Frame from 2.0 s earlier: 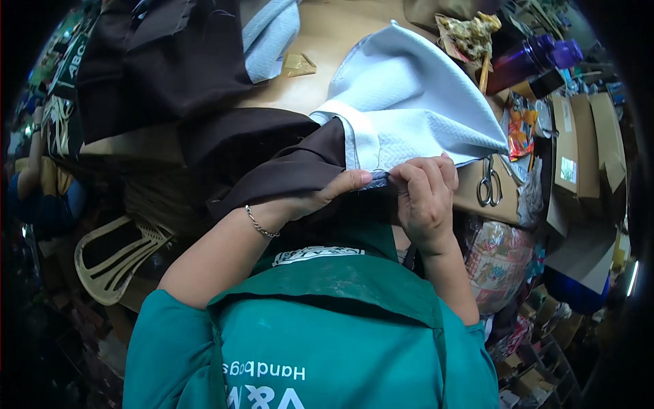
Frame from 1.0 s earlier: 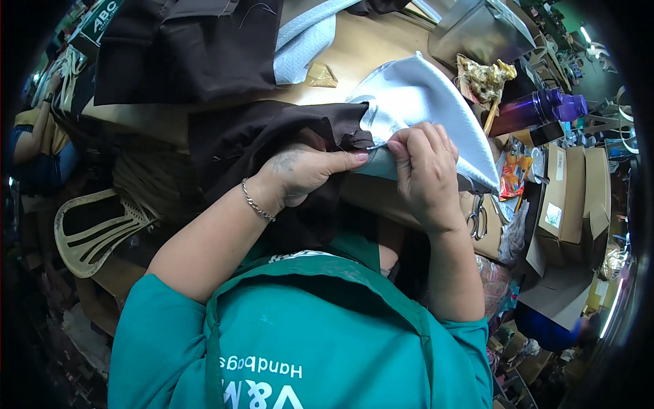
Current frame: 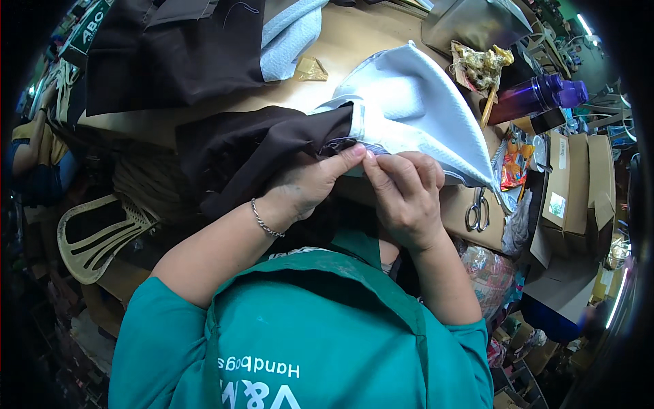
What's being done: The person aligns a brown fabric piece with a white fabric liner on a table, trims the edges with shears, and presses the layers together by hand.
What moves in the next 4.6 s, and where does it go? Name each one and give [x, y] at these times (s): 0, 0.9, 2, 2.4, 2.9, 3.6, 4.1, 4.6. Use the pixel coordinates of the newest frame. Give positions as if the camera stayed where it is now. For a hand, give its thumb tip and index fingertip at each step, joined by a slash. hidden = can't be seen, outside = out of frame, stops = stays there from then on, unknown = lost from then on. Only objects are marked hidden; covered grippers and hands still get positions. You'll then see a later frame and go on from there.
white fabric bag with brown lining: [366, 121] [351, 141] [349, 152] [336, 150] [336, 131] [316, 126] [311, 113] [311, 114]
left hand: [364, 148]/[367, 140] [365, 185]/[356, 138] [363, 185]/[357, 167] [344, 178]/[348, 174] [332, 163]/[328, 113] [283, 165]/[278, 142] [334, 160]/[351, 150] [336, 159]/[347, 147]
right hand: [375, 182]/[371, 160] [378, 141]/[383, 153] [370, 187]/[378, 186] [368, 191]/[381, 191] [385, 184]/[405, 167] [388, 184]/[414, 143] [362, 186]/[358, 168] [350, 194]/[345, 176]

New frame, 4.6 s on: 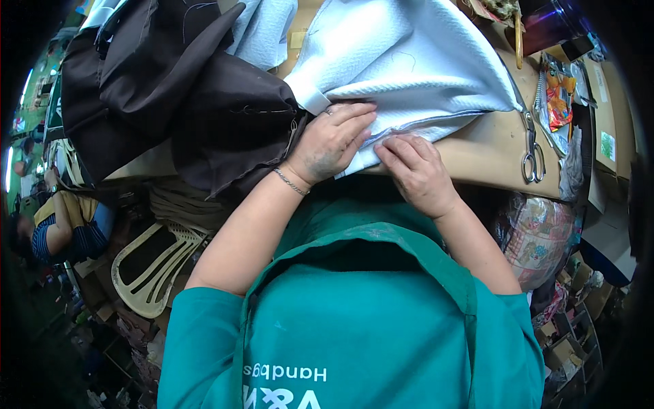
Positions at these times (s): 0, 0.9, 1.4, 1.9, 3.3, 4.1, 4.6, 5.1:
white fabric bag with brown lining: [319, 92] [314, 89] [319, 86] [323, 82] [308, 62] [316, 77] stops
left hand: [363, 134]/[372, 117] [368, 148]/[369, 100] [371, 154]/[367, 101] unknown
right hand: [390, 169]/[380, 150] [384, 189]/[373, 168] [446, 126]/[444, 116] [449, 128]/[445, 118] [397, 146]/[386, 128] [395, 176]/[387, 150] [364, 167]/[356, 146] [390, 163]/[383, 138]

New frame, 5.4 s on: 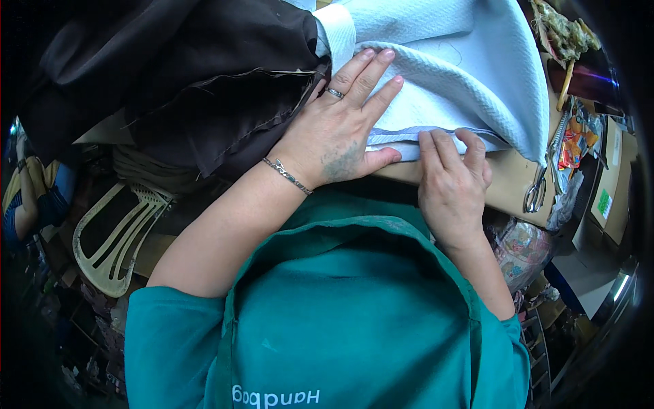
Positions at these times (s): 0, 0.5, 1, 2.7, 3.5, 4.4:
white fabric bag with brown lining: [345, 47] [346, 48] [346, 47] [343, 67] [344, 63] [398, 76]
left hand: [394, 155]/[404, 83] [379, 136]/[404, 82] [388, 146]/[403, 82] [319, 196]/[313, 181] [310, 139]/[301, 140] [374, 148]/[375, 125]
right hand: [431, 165]/[429, 135] [384, 169]/[381, 141] [406, 169]/[401, 142] [451, 159]/[457, 146] [322, 190]/[332, 175] [365, 217]/[385, 209]

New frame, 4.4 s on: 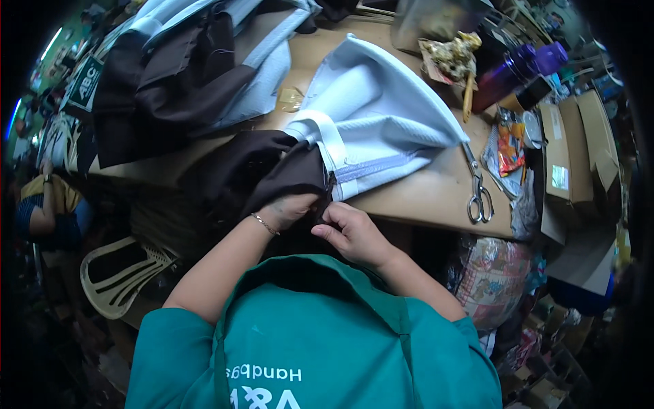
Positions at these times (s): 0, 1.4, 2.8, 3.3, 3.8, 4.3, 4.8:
white fabric bag with brown lining: [329, 141] [339, 197] [334, 158] [325, 150] [351, 132] [338, 147] [338, 151]
left hand: [319, 189]/[321, 177] [344, 216]/[342, 204] [339, 226]/[354, 187] [308, 162]/[302, 140] [376, 181]/[387, 165] [352, 218]/[341, 213] [362, 266]/[362, 269]
right hand: [312, 232]/[327, 227] [437, 157]/[459, 143] [423, 189]/[408, 180] [383, 173]/[379, 170] [371, 206]/[370, 200] [368, 206]/[372, 203] [372, 215]/[372, 206]

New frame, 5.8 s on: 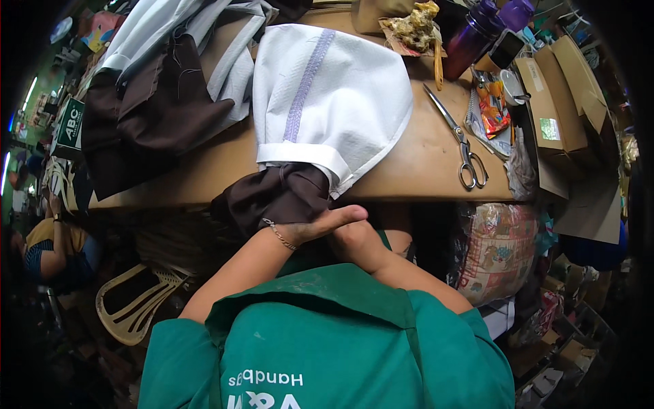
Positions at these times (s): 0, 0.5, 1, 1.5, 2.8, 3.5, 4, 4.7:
white fabric bag with brown lining: [312, 133] [261, 127] [322, 146] [320, 146] [313, 150] [306, 152] [302, 146] [320, 142]
metal shears: [460, 139] [460, 139] [460, 139] [460, 139] [460, 139] [460, 139] [460, 139] [472, 155]
left hand: [362, 211]/[341, 167] [265, 201]/[257, 150] [270, 203]/[267, 175] [300, 198]/[309, 183] [288, 153]/[303, 161] [288, 155]/[303, 161] [292, 153]/[310, 161] [282, 155]/[300, 162]
right hand: [326, 232]/[328, 227] [384, 118]/[387, 109] [454, 173]/[456, 160] [338, 139]/[330, 129] [380, 184]/[376, 172] [326, 179]/[331, 172] [290, 191]/[310, 170] [478, 174]/[486, 166]

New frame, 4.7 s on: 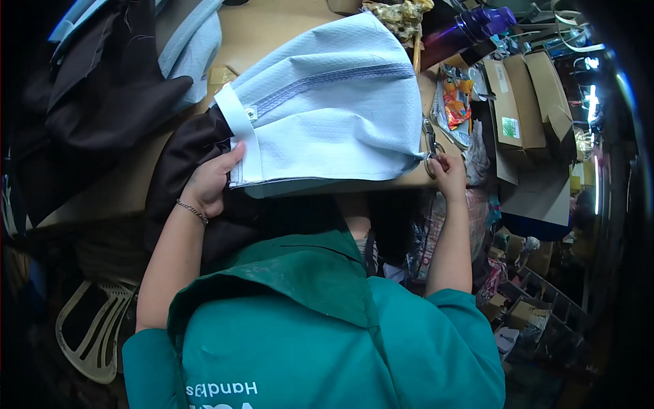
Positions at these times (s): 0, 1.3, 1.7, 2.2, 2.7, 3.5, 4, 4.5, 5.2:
white fabric bag with brown lining: [286, 128] [275, 139] [277, 140] [279, 138] [278, 139] [287, 128] [277, 139] [287, 136] [287, 136]
metal shears: [430, 143] [387, 208] [383, 208] [349, 199] [333, 194] [443, 167] [428, 151] stops
left hand: [242, 143]/[261, 150] [236, 142]/[264, 148] [237, 142]/[264, 148] [240, 143]/[265, 148] [244, 143]/[268, 150] [228, 147]/[249, 147] [246, 147]/[266, 149] [253, 147]/[274, 150] [255, 147]/[277, 150]
right hand: [435, 161]/[443, 154] [415, 257]/[437, 224] [412, 258]/[432, 222] [389, 247]/[401, 205] [373, 237]/[387, 201] [431, 187]/[445, 198] [308, 194]/[305, 180] [302, 187]/[302, 178] [275, 191]/[290, 182]

